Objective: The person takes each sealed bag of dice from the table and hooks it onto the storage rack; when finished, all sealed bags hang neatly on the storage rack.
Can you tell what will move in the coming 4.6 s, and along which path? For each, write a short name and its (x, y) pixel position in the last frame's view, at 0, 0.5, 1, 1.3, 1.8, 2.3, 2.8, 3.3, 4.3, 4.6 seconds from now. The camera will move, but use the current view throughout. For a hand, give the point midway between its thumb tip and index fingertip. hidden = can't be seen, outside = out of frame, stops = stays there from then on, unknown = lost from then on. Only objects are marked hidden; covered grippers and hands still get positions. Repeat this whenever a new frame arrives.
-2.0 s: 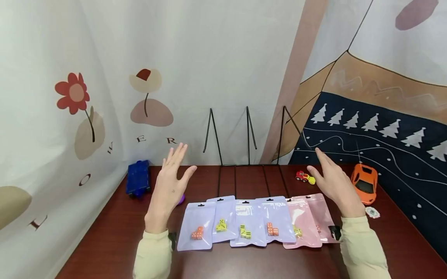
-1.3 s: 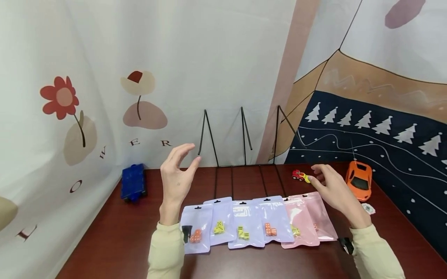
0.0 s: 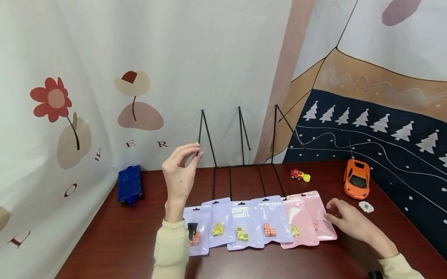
pink bag with orange dice: (318, 215) (318, 215) (317, 216) (317, 215) (320, 211) (321, 198) (317, 186) (313, 182) (308, 178) (306, 175)
right hand: (320, 213) (320, 223) (322, 227) (325, 225) (328, 216) (330, 206) (328, 195) (324, 194) (321, 192) (319, 189)

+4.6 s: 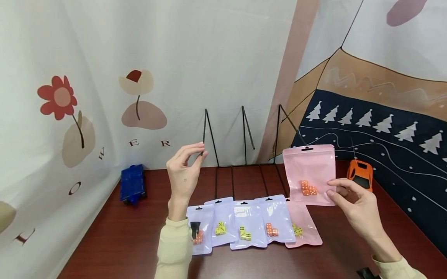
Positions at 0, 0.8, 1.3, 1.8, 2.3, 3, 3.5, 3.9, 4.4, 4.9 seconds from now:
pink bag with orange dice: (310, 175) (306, 169) (305, 165) (303, 159) (301, 153) (295, 145) (291, 141) (289, 140) (286, 136) (284, 132)
right hand: (323, 189) (319, 183) (316, 177) (314, 172) (310, 163) (304, 156) (299, 152) (296, 149) (293, 146) (291, 142)

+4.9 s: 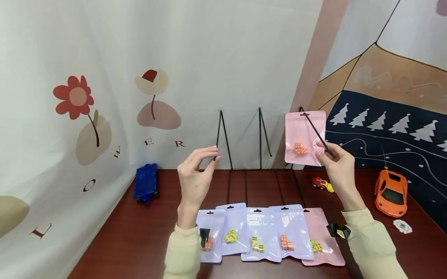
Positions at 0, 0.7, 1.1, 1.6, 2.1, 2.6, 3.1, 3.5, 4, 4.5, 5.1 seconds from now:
pink bag with orange dice: (305, 138) (304, 135) (307, 133) (297, 134) stops
right hand: (311, 148) (313, 145) (318, 145) (320, 145) (317, 151) (318, 160) (319, 169) (323, 176) (323, 188) (324, 203) (321, 218)

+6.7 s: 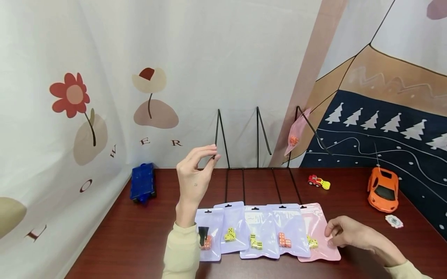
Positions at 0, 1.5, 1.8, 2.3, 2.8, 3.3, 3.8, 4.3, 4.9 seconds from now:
pink bag with yellow dice: (317, 232) (323, 200) (327, 192) (334, 187) (333, 188) (332, 185) (329, 182) (326, 178) (317, 166)
right hand: (324, 242) (336, 209) (340, 203) (346, 199) (345, 200) (345, 197) (341, 194) (336, 189) (327, 177)

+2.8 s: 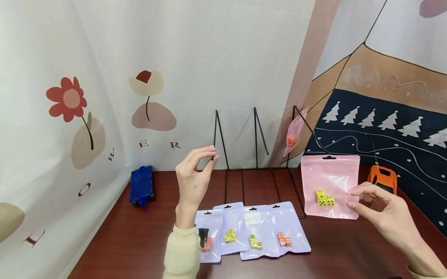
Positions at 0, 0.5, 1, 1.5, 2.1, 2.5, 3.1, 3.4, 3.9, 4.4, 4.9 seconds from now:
pink bag with yellow dice: (330, 186) (330, 183) (326, 181) (323, 177) (314, 165) (311, 159) (307, 150) (305, 147) (303, 143) (300, 139) (299, 139)
right hand: (343, 198) (343, 195) (339, 193) (334, 187) (324, 176) (320, 170) (316, 161) (314, 156) (310, 152) (305, 149) (305, 147)

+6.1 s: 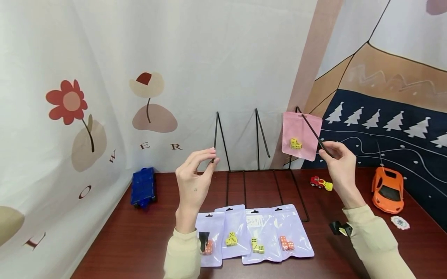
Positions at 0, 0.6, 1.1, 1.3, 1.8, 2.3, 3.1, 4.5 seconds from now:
right hand: (315, 147) (312, 153) (306, 166) (304, 173) (305, 186) (306, 204) (302, 222) (299, 241)

